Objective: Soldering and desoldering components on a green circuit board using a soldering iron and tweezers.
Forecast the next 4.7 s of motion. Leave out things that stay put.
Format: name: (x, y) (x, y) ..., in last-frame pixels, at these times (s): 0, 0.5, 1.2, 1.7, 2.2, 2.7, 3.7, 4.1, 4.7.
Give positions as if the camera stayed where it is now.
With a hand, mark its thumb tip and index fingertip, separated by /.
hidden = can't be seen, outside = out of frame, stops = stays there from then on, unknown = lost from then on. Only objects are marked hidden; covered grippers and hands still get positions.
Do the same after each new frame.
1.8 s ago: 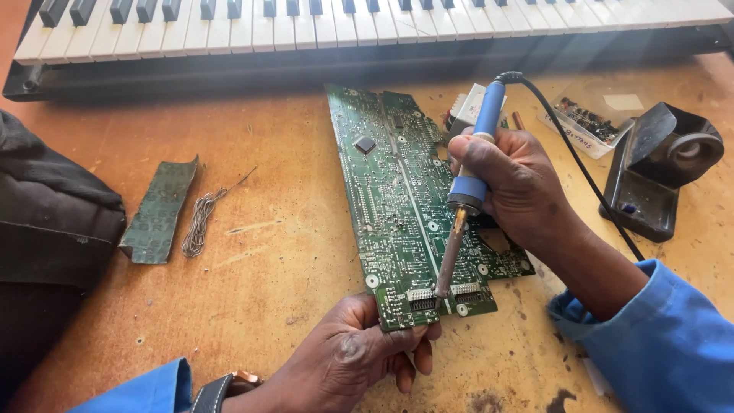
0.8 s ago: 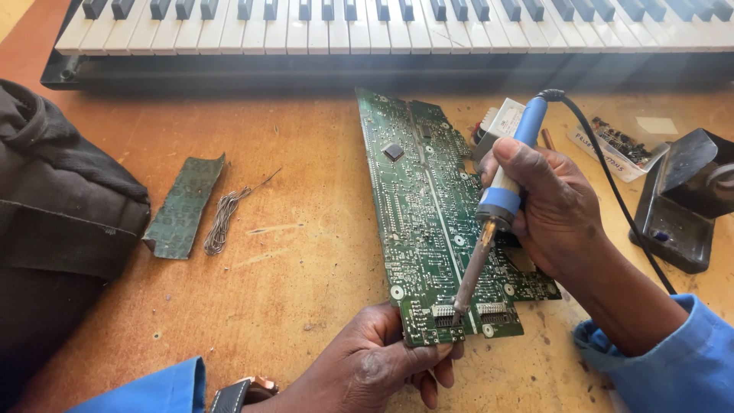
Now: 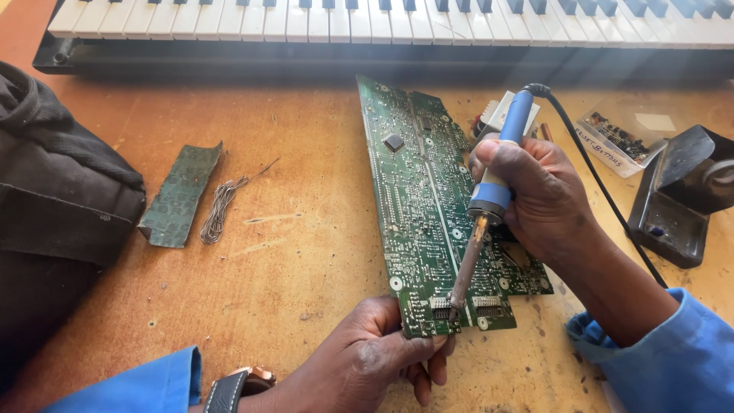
green and brown circuit board: (439, 208) (435, 206) (432, 181) (428, 173) (435, 189) (421, 182) (376, 128) (413, 178) (398, 187)
blue soldering iron: (493, 190) (493, 159) (461, 226) (472, 221) outside (733, 56) (676, 61) (642, 99) (602, 115)
left hand: (445, 337)/(443, 346) (445, 343)/(440, 350) (429, 311)/(450, 309) (421, 292)/(434, 323) (397, 251)/(432, 329) (397, 248)/(405, 272) (273, 235)/(292, 206) (227, 228)/(277, 172) (270, 238)/(206, 112)
right hand: (486, 148)/(484, 171) (521, 110)/(486, 144) (459, 347)/(472, 270) (432, 311)/(460, 277) (641, 101)/(696, 70) (652, 103)/(688, 73) (717, 80)/(673, 68) (645, 144)/(658, 98) (576, 153)/(613, 118)

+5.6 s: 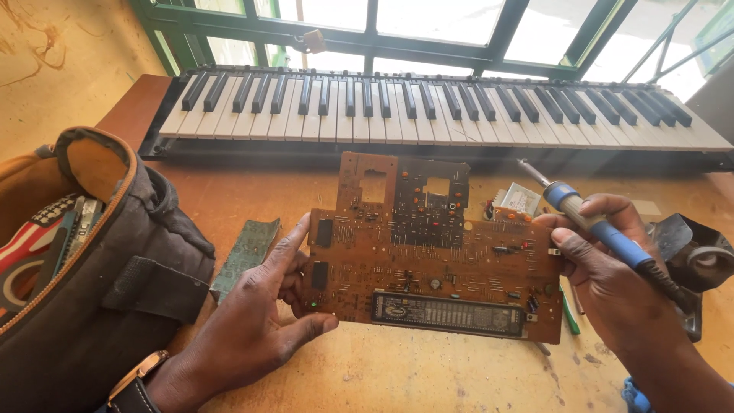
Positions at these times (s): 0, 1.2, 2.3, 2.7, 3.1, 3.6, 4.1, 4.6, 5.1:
green and brown circuit board: (427, 255) (422, 166) (423, 188) (421, 189) (402, 216) (362, 259) (387, 281) (402, 289) (410, 296)
blue soldering iron: (580, 212) (608, 216) (609, 229) (608, 231) (577, 249) (490, 295) (652, 269) outside (721, 282)
left hand: (335, 322)/(305, 209) (328, 181)/(325, 159) (330, 188)/(322, 174) (330, 191)/(322, 173) (266, 182)/(291, 140) (282, 196)/(288, 166) (332, 206)/(308, 185) (369, 235)/(360, 224) (410, 285)/(406, 264)
right hand: (562, 237)/(586, 215) (566, 251)/(603, 210) (554, 255)/(615, 231) (552, 255)/(616, 233) (535, 285)/(584, 269) (470, 384)/(488, 330) (665, 277)/(655, 253) outside (697, 284)/(714, 288)

